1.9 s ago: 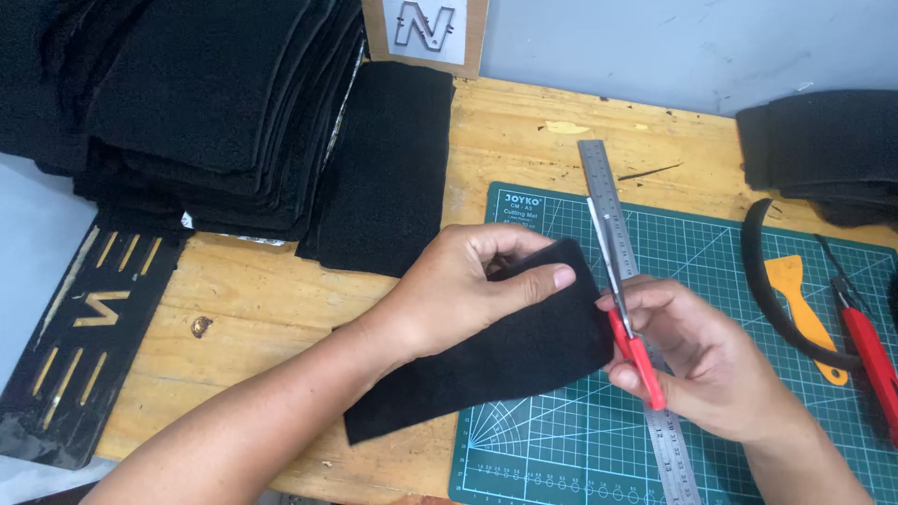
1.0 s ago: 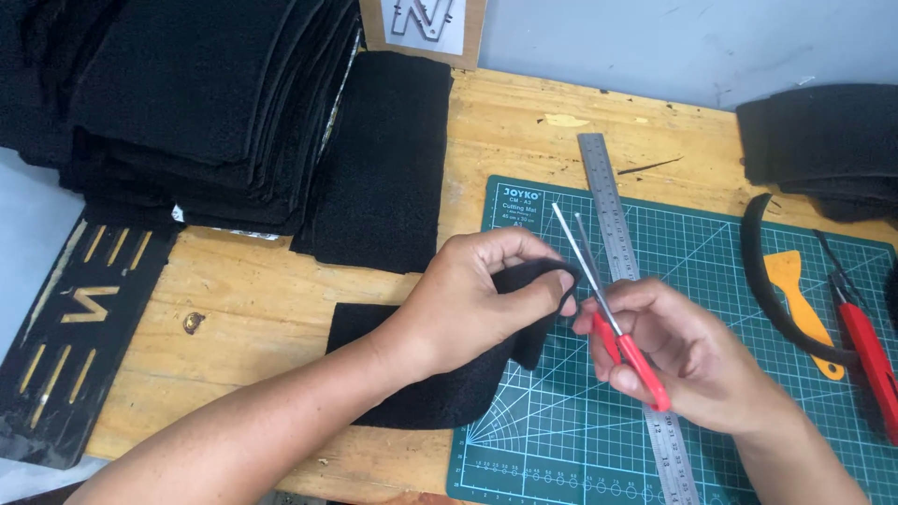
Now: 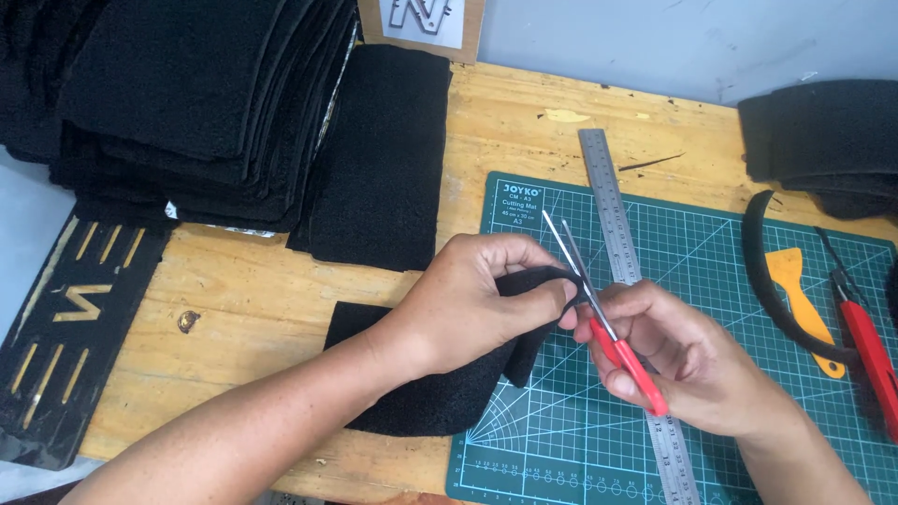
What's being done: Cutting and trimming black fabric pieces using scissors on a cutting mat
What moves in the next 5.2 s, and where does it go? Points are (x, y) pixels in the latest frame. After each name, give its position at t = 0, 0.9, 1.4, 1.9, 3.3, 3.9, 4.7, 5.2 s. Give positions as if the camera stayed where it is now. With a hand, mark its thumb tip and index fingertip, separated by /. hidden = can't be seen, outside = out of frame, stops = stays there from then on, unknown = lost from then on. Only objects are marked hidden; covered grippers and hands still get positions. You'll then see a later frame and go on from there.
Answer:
red-handled scissors: (603, 321) (609, 324) (605, 323) (613, 320) (616, 315) (612, 315) (660, 276) (642, 278)
black fabric piece: (452, 368) (453, 365) (451, 365) (452, 366) (490, 369) (490, 369) (499, 332) (501, 323)
left hand: (572, 289)/(569, 301) (572, 290)/(568, 302) (572, 289)/(569, 299) (574, 293)/(570, 296) (576, 283)/(565, 278) (576, 285)/(566, 279) (543, 227)/(546, 208) (521, 206)/(514, 195)
right hand: (607, 388)/(599, 328) (622, 395)/(601, 330) (615, 392)/(604, 330) (617, 390)/(615, 333) (618, 379)/(603, 320) (613, 380)/(605, 317) (649, 341)/(643, 275) (627, 343)/(629, 276)

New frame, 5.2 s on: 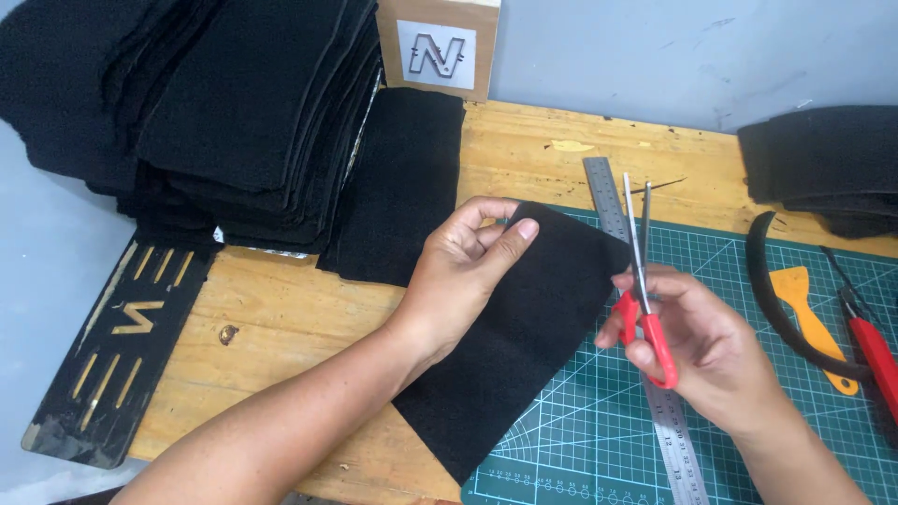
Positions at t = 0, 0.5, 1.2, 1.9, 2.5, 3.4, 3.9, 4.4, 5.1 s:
red-handled scissors: (643, 295) (665, 274) (680, 258) (663, 281) (609, 321) (624, 316) (611, 323) (607, 323) (604, 321)
black fabric piece: (512, 337) (547, 346) (548, 340) (548, 345) (538, 390) (539, 391) (540, 395) stops
left hand: (529, 229)/(522, 219) (538, 248)/(535, 226) (532, 240)/(535, 222) (538, 248)/(537, 229) (570, 296)/(574, 276) (571, 274)/(572, 277) (574, 284)/(575, 283) stops
right hand: (632, 356)/(631, 293) (642, 329)/(638, 260) (660, 300)/(664, 248) (640, 336)/(643, 278) (604, 385)/(605, 320) (615, 375)/(611, 311) (609, 382)/(597, 326) stops

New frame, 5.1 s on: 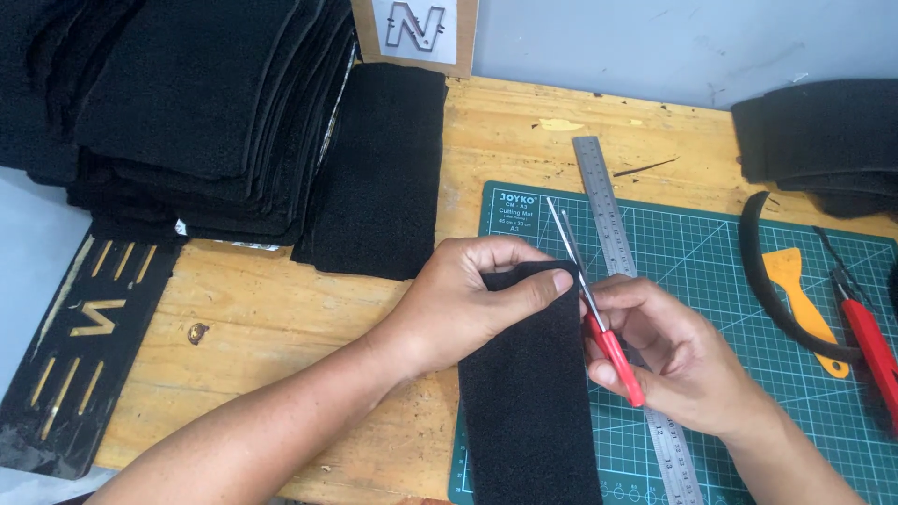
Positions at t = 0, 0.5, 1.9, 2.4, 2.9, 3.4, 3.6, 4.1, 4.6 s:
red-handled scissors: (593, 311) (600, 315) (595, 311) (615, 305) (598, 303) (601, 312) (603, 313) (596, 312) (594, 308)
right hand: (592, 375)/(586, 314) (603, 376)/(589, 319) (594, 376)/(592, 316) (607, 364)/(602, 302) (586, 369)/(599, 299) (606, 381)/(598, 314) (607, 380)/(593, 321) (603, 380)/(592, 319) (595, 378)/(592, 309)

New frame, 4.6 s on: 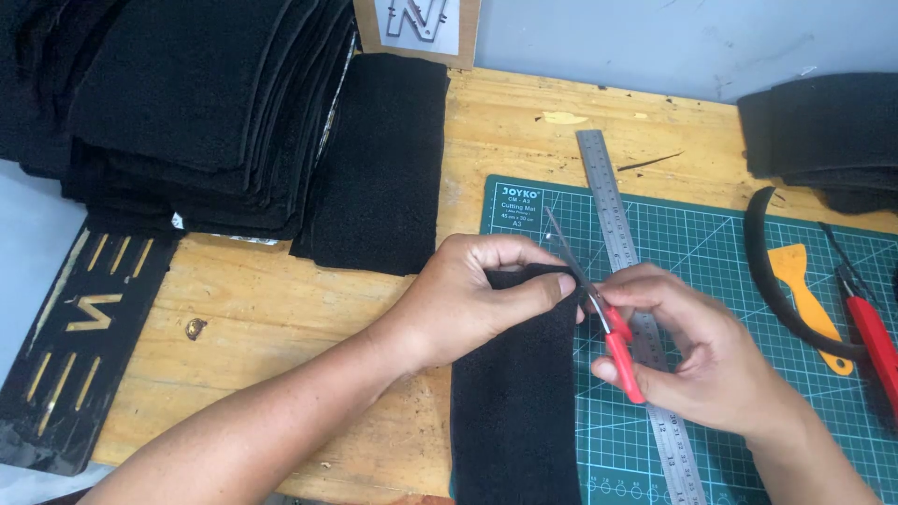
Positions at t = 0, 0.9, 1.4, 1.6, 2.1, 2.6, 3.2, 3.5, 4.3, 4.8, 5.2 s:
right hand: (599, 376)/(597, 306) (599, 350)/(615, 285) (605, 346)/(613, 283) (603, 348)/(613, 284) (601, 351)/(610, 282) (600, 354)/(610, 285) (605, 345)/(613, 288) (602, 363)/(615, 288) (608, 346)/(616, 289) stops

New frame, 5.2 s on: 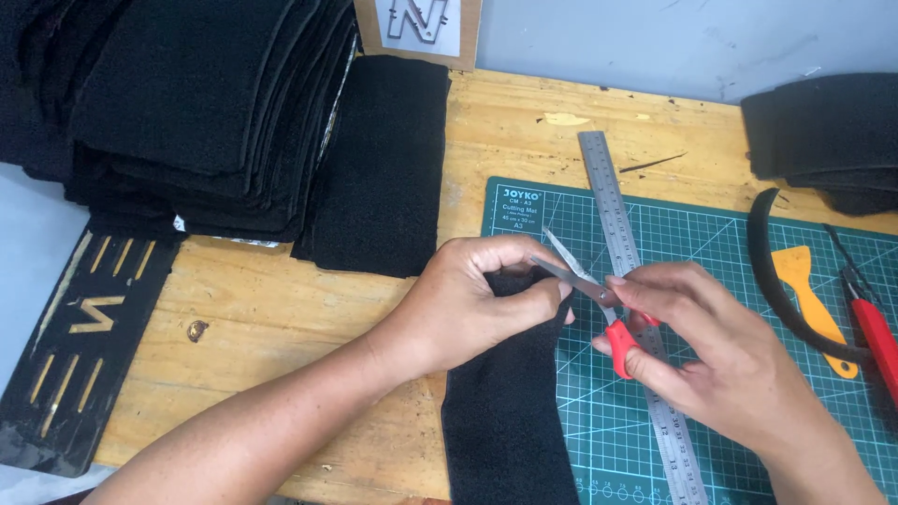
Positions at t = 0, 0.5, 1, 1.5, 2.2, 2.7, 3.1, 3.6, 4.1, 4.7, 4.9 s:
red-handled scissors: (606, 297) (607, 298) (608, 302) (607, 299) (606, 301) (647, 276) (617, 295) (611, 296) (607, 295) (612, 303) (611, 302)
right hand: (615, 350)/(614, 289) (621, 347)/(616, 289) (617, 357)/(614, 292) (622, 349)/(616, 288) (618, 357)/(612, 294) (633, 340)/(647, 274) (609, 366)/(616, 294) (608, 359)/(614, 293) (610, 360)/(614, 297) (625, 362)/(614, 297) (621, 359)/(615, 295)

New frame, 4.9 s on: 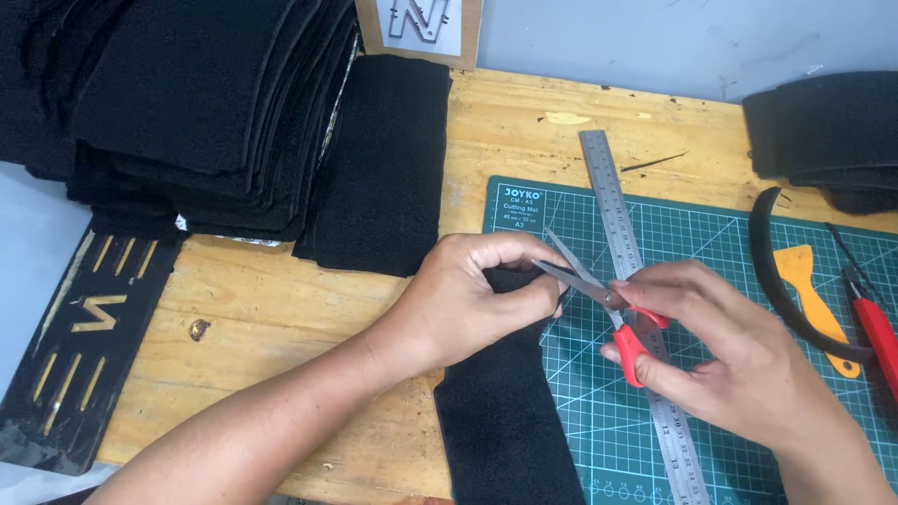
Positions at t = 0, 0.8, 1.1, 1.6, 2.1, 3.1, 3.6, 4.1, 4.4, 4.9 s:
red-handled scissors: (612, 300) (609, 300) (608, 302) (607, 300) (640, 282) (606, 306) (608, 308) (616, 319) (642, 292) (655, 284)
black fabric piece: (494, 393) (493, 394) (492, 395) (493, 395) (510, 388) (498, 392) (496, 393) (498, 391) (531, 378) (555, 341)
left hand: (555, 282)/(574, 282) (561, 286)/(573, 290) (558, 284)/(568, 295) (566, 286)/(576, 295) (568, 273)/(573, 268) (567, 283)/(569, 300) (567, 284)/(573, 292) (570, 280)/(569, 290) (566, 268)/(574, 250) (524, 204)/(527, 184)
right hand: (622, 358)/(616, 294) (617, 359)/(611, 295) (615, 360)/(613, 296) (626, 352)/(615, 300) (630, 356)/(638, 288) (602, 377)/(604, 307) (610, 371)/(608, 311) (618, 388)/(610, 318) (635, 367)/(635, 295) (648, 347)/(635, 284)

